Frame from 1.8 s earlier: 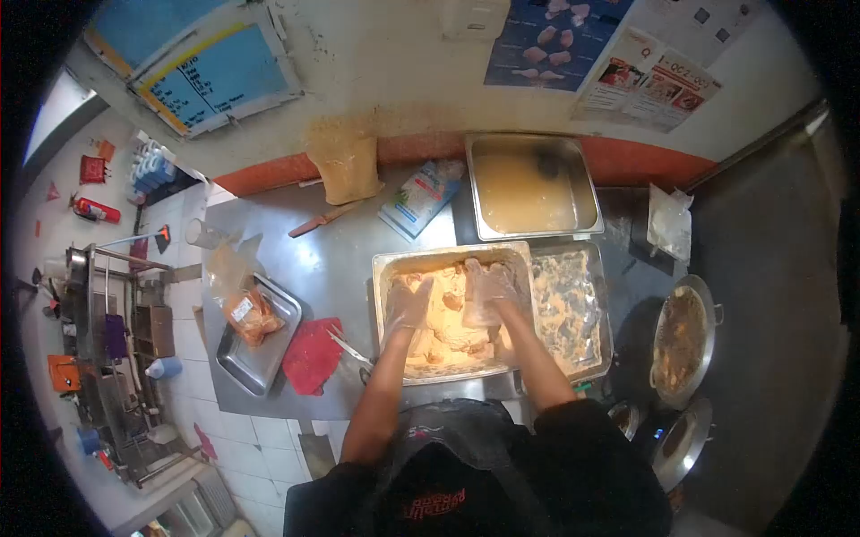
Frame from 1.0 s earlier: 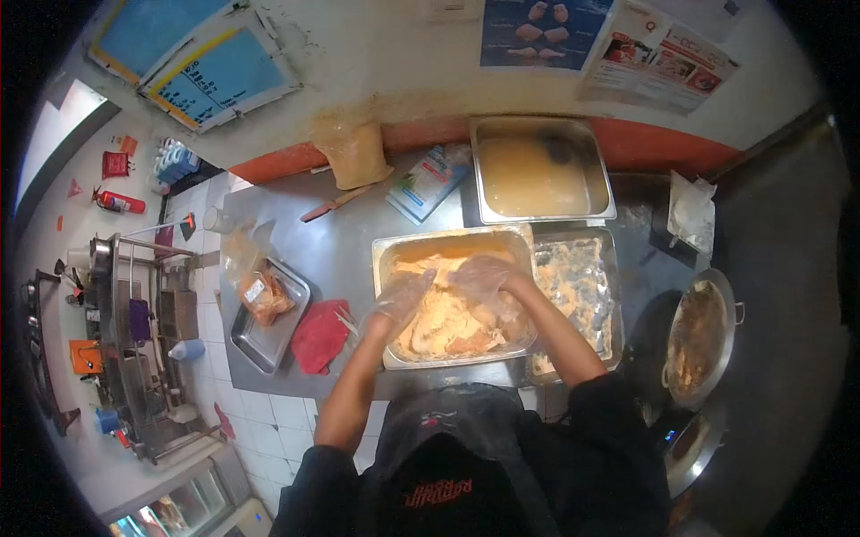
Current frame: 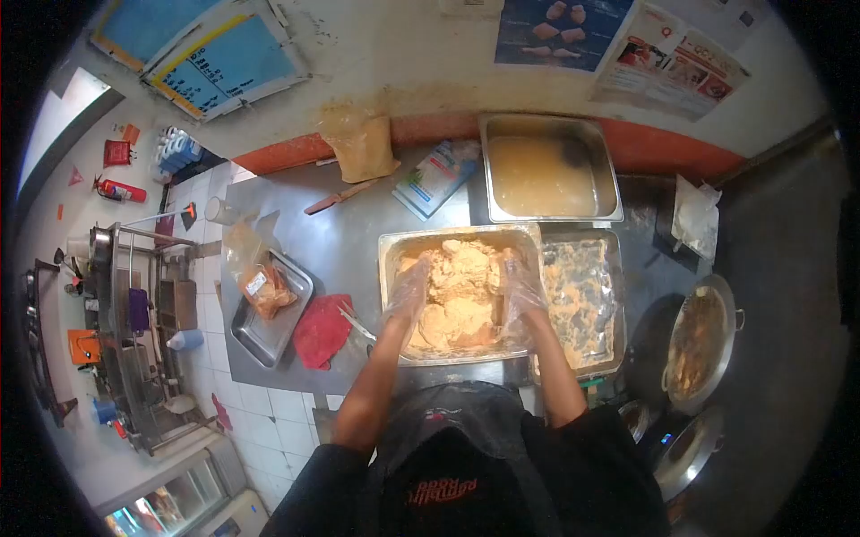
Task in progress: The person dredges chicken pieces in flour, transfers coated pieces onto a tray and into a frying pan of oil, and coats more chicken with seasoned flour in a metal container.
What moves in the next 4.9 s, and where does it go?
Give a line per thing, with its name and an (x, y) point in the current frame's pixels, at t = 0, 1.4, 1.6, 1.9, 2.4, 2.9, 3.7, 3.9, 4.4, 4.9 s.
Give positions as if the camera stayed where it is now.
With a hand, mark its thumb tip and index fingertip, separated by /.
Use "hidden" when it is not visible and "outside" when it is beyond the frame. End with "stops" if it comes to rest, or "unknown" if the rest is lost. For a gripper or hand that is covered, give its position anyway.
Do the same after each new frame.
left hand: (426, 261)/(425, 261) (435, 274)/(429, 285) (450, 284)/(438, 289) (433, 279)/(425, 288) (431, 283)/(425, 288) (429, 267)/(424, 264) (439, 263)/(440, 258) (439, 276)/(426, 276) (432, 260)/(430, 259) (469, 284)/(448, 260)
right hand: (503, 270)/(511, 279) (493, 277)/(494, 264) (487, 280)/(498, 277) (496, 280)/(505, 284) (494, 277)/(497, 289) (500, 261)/(506, 265) (479, 256)/(487, 261) (479, 257)/(491, 261) (470, 260)/(478, 274) (469, 267)/(483, 269)

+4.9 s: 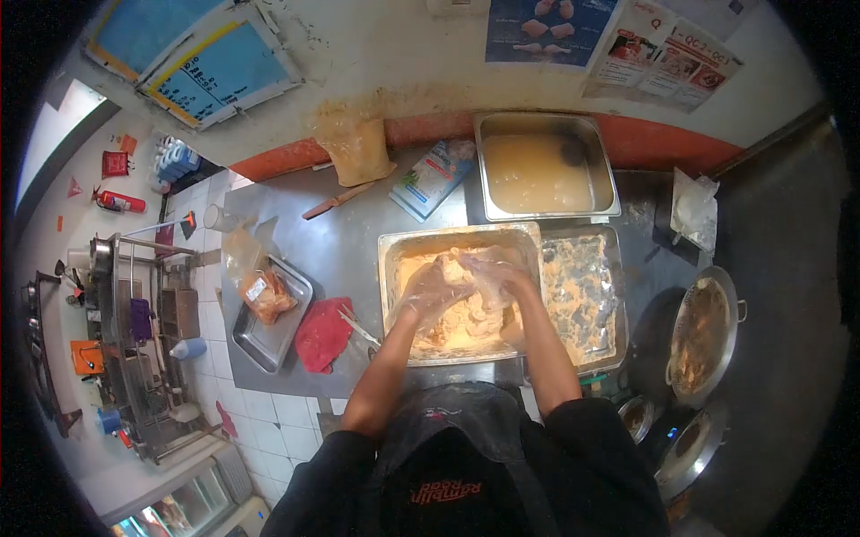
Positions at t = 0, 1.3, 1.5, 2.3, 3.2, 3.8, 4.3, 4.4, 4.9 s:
flour-coated chicken piece: (458, 271) (487, 263) (496, 269) (723, 464) hidden hidden hidden hidden hidden
left hand: (467, 283)/(446, 261) (434, 288)/(434, 261) (435, 300)/(435, 275) (470, 320)/(467, 295) (537, 358)/(528, 335) (456, 300)/(444, 282) (432, 264)/(427, 265) (415, 259)/(426, 257) (427, 261)/(431, 257)
right hand: (467, 267)/(482, 268) (471, 288)/(483, 263) (480, 276)/(507, 260) (721, 469)/(734, 457) (750, 432)/(743, 429) (488, 292)/(493, 285) (483, 262)/(480, 258) (500, 255)/(500, 256) (477, 254)/(487, 253)

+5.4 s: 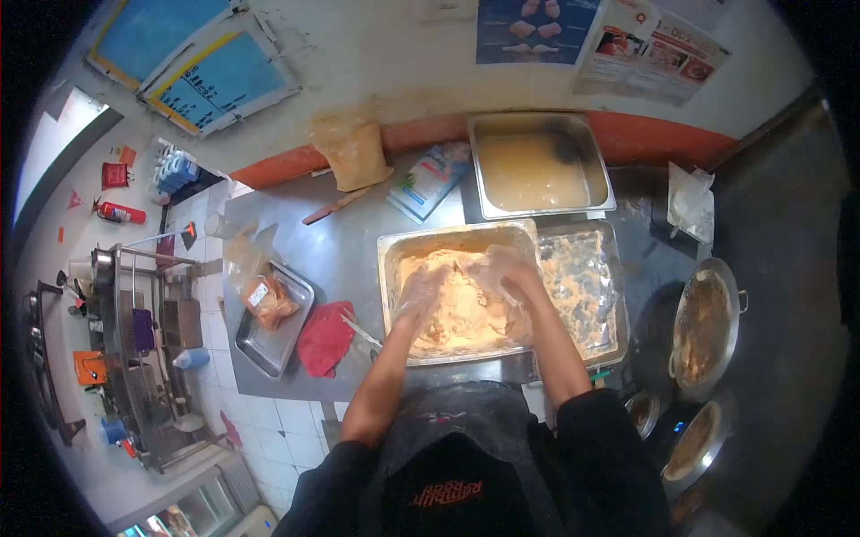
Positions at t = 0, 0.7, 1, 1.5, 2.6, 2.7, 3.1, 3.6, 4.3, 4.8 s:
flour-coated chicken piece: (461, 275) (473, 266) (479, 272) (490, 263) (549, 286) (622, 317) (747, 445) (689, 452) hidden hidden
left hand: (452, 277)/(430, 271) (460, 280)/(456, 261) (459, 278)/(459, 262) (432, 291)/(432, 275) (436, 325)/(435, 306) (446, 331)/(447, 311) (442, 310)/(434, 288) (472, 334)/(454, 311) (455, 336)/(434, 314) (447, 288)/(441, 288)
right hand: (466, 274)/(488, 275) (483, 276)/(489, 255) (475, 287)/(487, 275) (501, 285)/(512, 276) (558, 307)/(579, 299) (631, 337)/(648, 320) (748, 451)/(753, 445) (697, 455)/(697, 456) (624, 309)/(625, 306) (468, 289)/(495, 278)

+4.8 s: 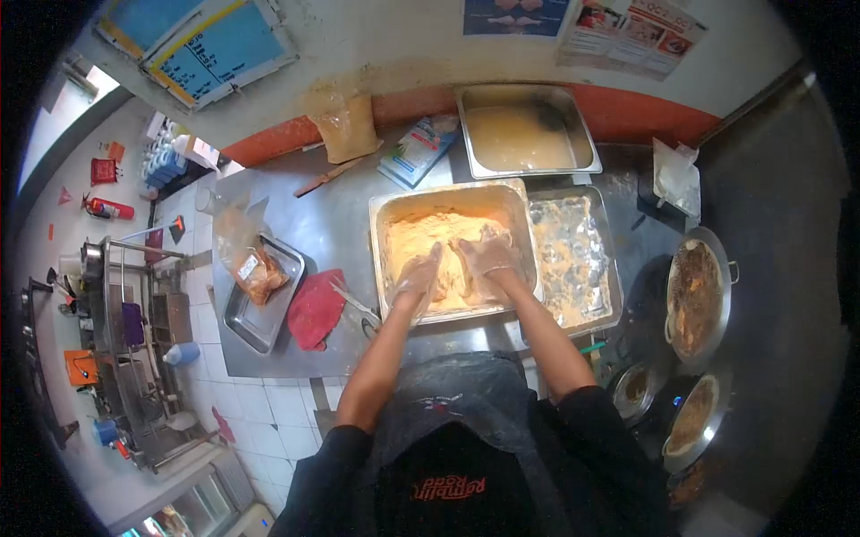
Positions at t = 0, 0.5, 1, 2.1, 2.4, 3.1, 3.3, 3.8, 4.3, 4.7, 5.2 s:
flour-coated chicken piece: hidden hidden hidden (466, 251) (466, 242) (475, 229) (487, 226) (481, 241) (484, 251) (531, 268) (752, 403)
left hand: (438, 249)/(432, 253) (423, 260)/(416, 257) (433, 242)/(427, 235) (454, 237)/(449, 229) (458, 250)/(449, 234) (444, 247)/(440, 230) (436, 249)/(432, 234) (421, 269)/(418, 256) (421, 274)/(418, 257) (426, 275)/(425, 260) (429, 275)/(424, 259)
right hand: (460, 244)/(486, 237) (470, 218)/(488, 225) (462, 224)/(474, 224) (481, 232)/(488, 229) (465, 232)/(480, 215) (479, 233)/(489, 217) (488, 234)/(499, 213) (469, 248)/(486, 240) (478, 255)/(494, 251) (540, 269)/(546, 262) (755, 398)/(753, 392)

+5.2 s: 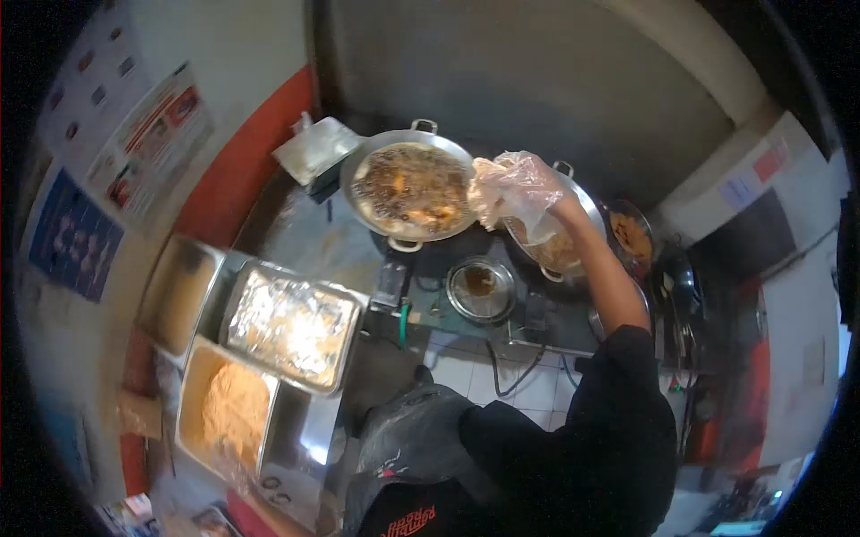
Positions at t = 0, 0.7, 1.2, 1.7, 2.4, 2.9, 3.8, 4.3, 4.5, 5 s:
flour-coated chicken piece: (488, 188) (536, 224) hidden hidden hidden hidden hidden hidden hidden hidden
left hand: (228, 445)/(222, 438) (229, 444)/(225, 442) (231, 441)/(231, 440) (213, 420)/(230, 420) (209, 418)/(227, 433) (217, 421)/(222, 419) (224, 425)/(230, 425) (203, 424)/(221, 428) (209, 427)/(227, 436) (202, 433)/(217, 436)
right hand: (488, 179)/(488, 175) (543, 189)/(545, 184) (228, 287)/(226, 282) (232, 415)/(242, 401) (241, 419)/(250, 402) (237, 408)/(247, 392) (228, 405)/(230, 393) (240, 433)/(225, 412) (227, 424)/(225, 410) (224, 404)/(224, 393)

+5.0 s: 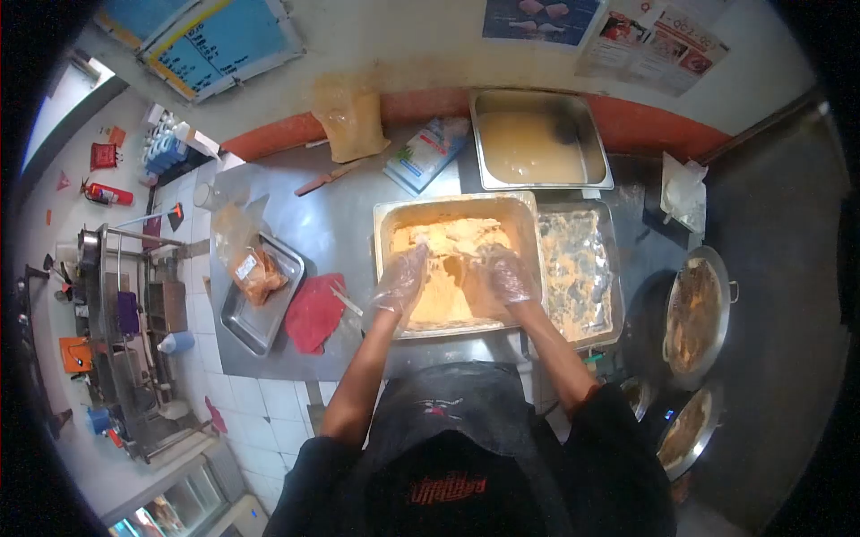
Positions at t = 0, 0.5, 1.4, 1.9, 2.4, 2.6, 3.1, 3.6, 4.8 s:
flour-coated chicken piece: (458, 248) (571, 262) (679, 461) hidden hidden hidden hidden hidden hidden
flour-coated chicken piece: (467, 232) (467, 232) (467, 232) (467, 232) (467, 232) (458, 229) (461, 252) (464, 277) (483, 243)
left hand: (422, 246)/(423, 260) (427, 258)/(429, 260) (471, 263)/(449, 253) (445, 263)/(431, 257) (437, 248)/(420, 237) (445, 225)/(430, 223) (443, 274)/(433, 258) (444, 273)/(433, 256) (412, 245)/(409, 238)
right hand: (477, 260)/(487, 254) (589, 270)/(594, 261) (687, 457)/(685, 461) (773, 389)/(770, 387) (485, 234)/(487, 233) (459, 231)/(484, 221) (484, 281)/(488, 261) (484, 272)/(493, 262) (484, 254)/(489, 256)

